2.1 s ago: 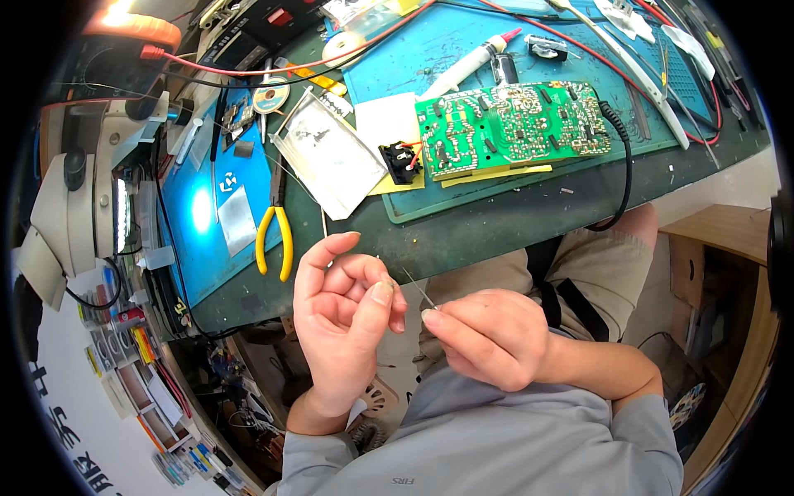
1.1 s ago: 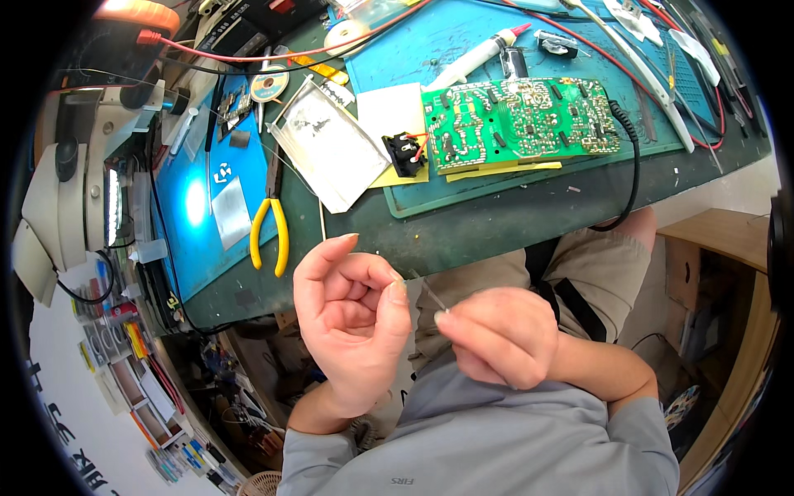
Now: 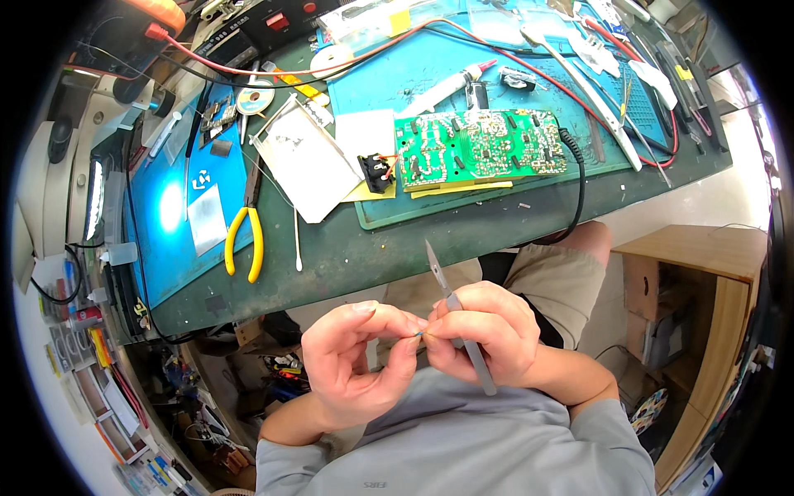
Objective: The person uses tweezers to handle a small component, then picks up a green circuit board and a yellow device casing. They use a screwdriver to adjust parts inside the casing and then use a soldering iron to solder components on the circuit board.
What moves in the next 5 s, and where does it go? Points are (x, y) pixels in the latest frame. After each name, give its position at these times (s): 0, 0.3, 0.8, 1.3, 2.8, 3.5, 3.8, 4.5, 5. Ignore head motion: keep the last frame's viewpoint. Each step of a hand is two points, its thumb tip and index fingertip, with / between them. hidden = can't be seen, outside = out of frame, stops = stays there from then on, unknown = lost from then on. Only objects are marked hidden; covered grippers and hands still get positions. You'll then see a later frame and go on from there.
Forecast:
metal scalpel: (462, 320) (463, 319) (460, 319) (461, 318) (459, 327) (447, 329) (442, 341) (443, 340) (444, 335)
small blue electronic component: (421, 332) (421, 331) (421, 328) (421, 330) (416, 337) (385, 293) stops
left hand: (415, 339)/(368, 302) (413, 342)/(367, 294) (411, 335)/(372, 271) (403, 327)/(395, 272) (409, 333)/(406, 324) (376, 302)/(377, 291) (371, 300)/(373, 292) stops
right hand: (426, 324)/(436, 319) (427, 325)/(438, 319) (423, 322)/(437, 319) (423, 321)/(436, 316) (423, 329)/(432, 320) (425, 350)/(424, 312) (416, 349)/(418, 321) (421, 340)/(416, 320) (422, 333)/(414, 313)

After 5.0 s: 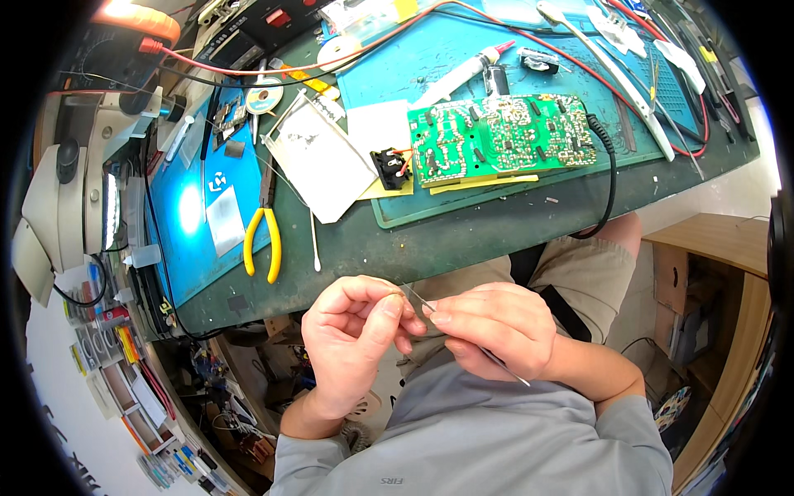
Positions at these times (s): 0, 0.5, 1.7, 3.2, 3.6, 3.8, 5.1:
metal scalpel: (466, 336) (465, 343) (473, 339) (481, 322) (486, 314) (493, 321) (479, 326)
small blue electronic component: (404, 294) (404, 295) (408, 302) (435, 318) (432, 320) (421, 308) (415, 288)
left hand: (388, 301)/(392, 294) (392, 303)/(394, 296) (403, 306)/(396, 298) (430, 326)/(426, 310) (422, 313)/(421, 308) (407, 308)/(408, 298) (405, 297)/(404, 291)
right hand: (444, 332)/(436, 314) (443, 335)/(435, 320) (451, 335)/(442, 321) (448, 331)/(453, 318) (445, 325)/(453, 308) (447, 349)/(446, 316) (456, 328)/(455, 305)

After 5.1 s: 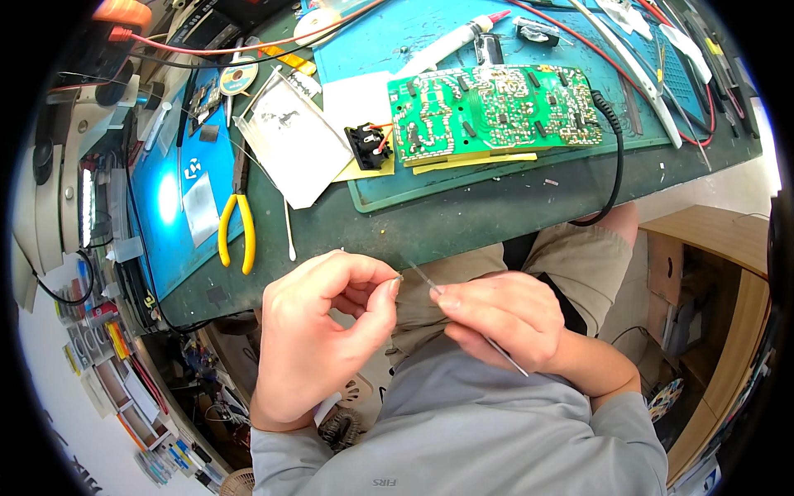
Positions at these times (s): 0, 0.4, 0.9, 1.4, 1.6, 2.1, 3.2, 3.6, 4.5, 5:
metal scalpel: (469, 320) (464, 325) (465, 325) (468, 323) (458, 333) (463, 326) (478, 314) (481, 320) (493, 322) (490, 323)
small blue electronic component: (399, 278) (399, 276) (399, 277) (394, 282) (394, 281) hidden (428, 320) (434, 322) (441, 325) (440, 326)
right hand: (444, 321)/(443, 298) (446, 324)/(440, 304) (446, 326)/(440, 306) (443, 322)/(436, 306) (438, 325)/(431, 310) (439, 324)/(432, 308) (437, 324)/(439, 309) (441, 326)/(446, 315) (443, 328)/(459, 322) (436, 337)/(448, 319)

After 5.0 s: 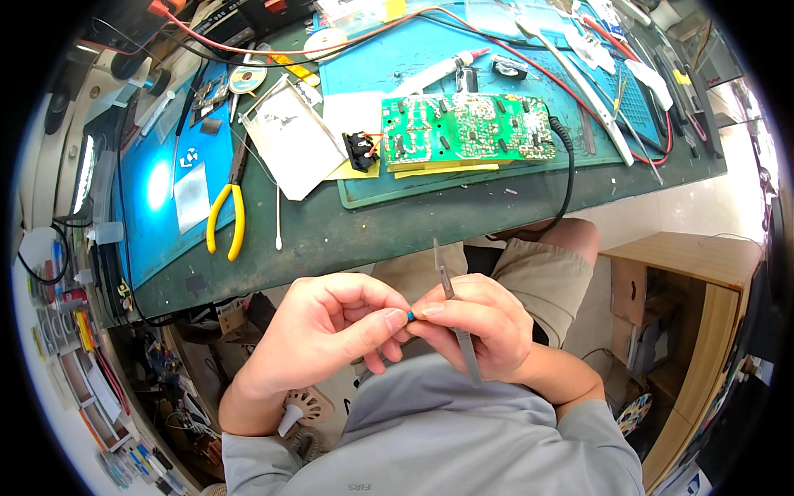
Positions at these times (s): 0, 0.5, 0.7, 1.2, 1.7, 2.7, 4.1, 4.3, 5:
metal scalpel: (457, 314) (457, 313) (457, 311) (457, 309) (473, 311) (621, 258) (650, 130) (651, 121) (634, 100)
small blue electronic component: (411, 316) (412, 315) (412, 315) (412, 311) (386, 263) hidden hidden hidden hidden
left hand: (396, 315)/(405, 314) (398, 315)/(410, 313) (397, 314)/(409, 312) (396, 302)/(406, 310) (376, 249)/(375, 253) (359, 69)/(362, 65) (367, 201)/(355, 106) (382, 209)/(373, 108) (395, 204)/(390, 104)
right hand: (406, 329)/(419, 305) (404, 323)/(429, 305) (405, 322)/(429, 303) (408, 323)/(426, 300) (421, 322)/(443, 297) (598, 251)/(605, 231) (638, 122)/(644, 111) (637, 124)/(643, 119) (635, 120)/(641, 109)

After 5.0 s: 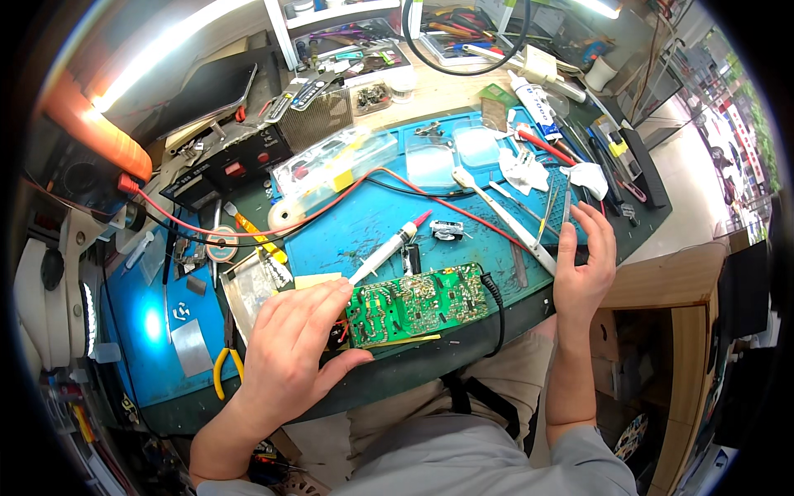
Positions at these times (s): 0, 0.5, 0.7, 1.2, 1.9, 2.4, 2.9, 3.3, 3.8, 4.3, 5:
left hand: (364, 357)/(348, 289) (362, 356)/(347, 290) (360, 358)/(347, 294) (361, 361)/(347, 296) (376, 374)/(346, 327) (303, 331)/(310, 304) (379, 380)/(341, 307) (372, 372)/(343, 301) (369, 363)/(345, 306) stops

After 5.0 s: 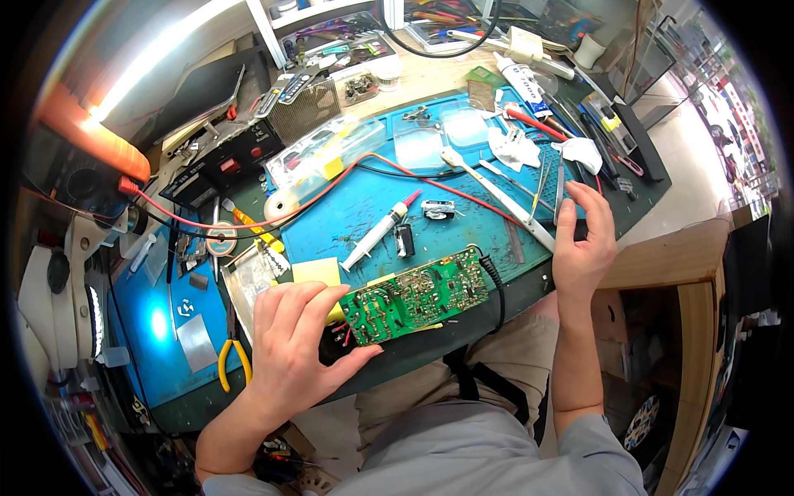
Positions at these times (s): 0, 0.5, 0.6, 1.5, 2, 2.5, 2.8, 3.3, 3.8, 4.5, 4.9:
green circuit board with yellow-taped heatsinks and black cord: (414, 298) (415, 299) (415, 299) (415, 298) (415, 308) (424, 326) (430, 331) (433, 330) (441, 348) (441, 343) (430, 324)
left hand: (367, 347)/(343, 291) (366, 348)/(342, 292) (366, 348)/(342, 292) (361, 349)/(346, 289) (349, 346)/(364, 316) (375, 376)/(376, 317) (377, 374)/(381, 329) (371, 371)/(397, 359) (381, 396)/(418, 401) (376, 399)/(406, 398) (368, 366)/(383, 349)
right hand: (569, 204)/(570, 188) (568, 203)/(569, 189) (567, 203)/(569, 188) (475, 272)/(474, 242) (485, 303)/(491, 296) (523, 310)/(525, 297) (544, 276)/(548, 262) (543, 274)/(546, 261) (539, 274)/(542, 263) (538, 274)/(540, 262) (538, 268)/(537, 260)

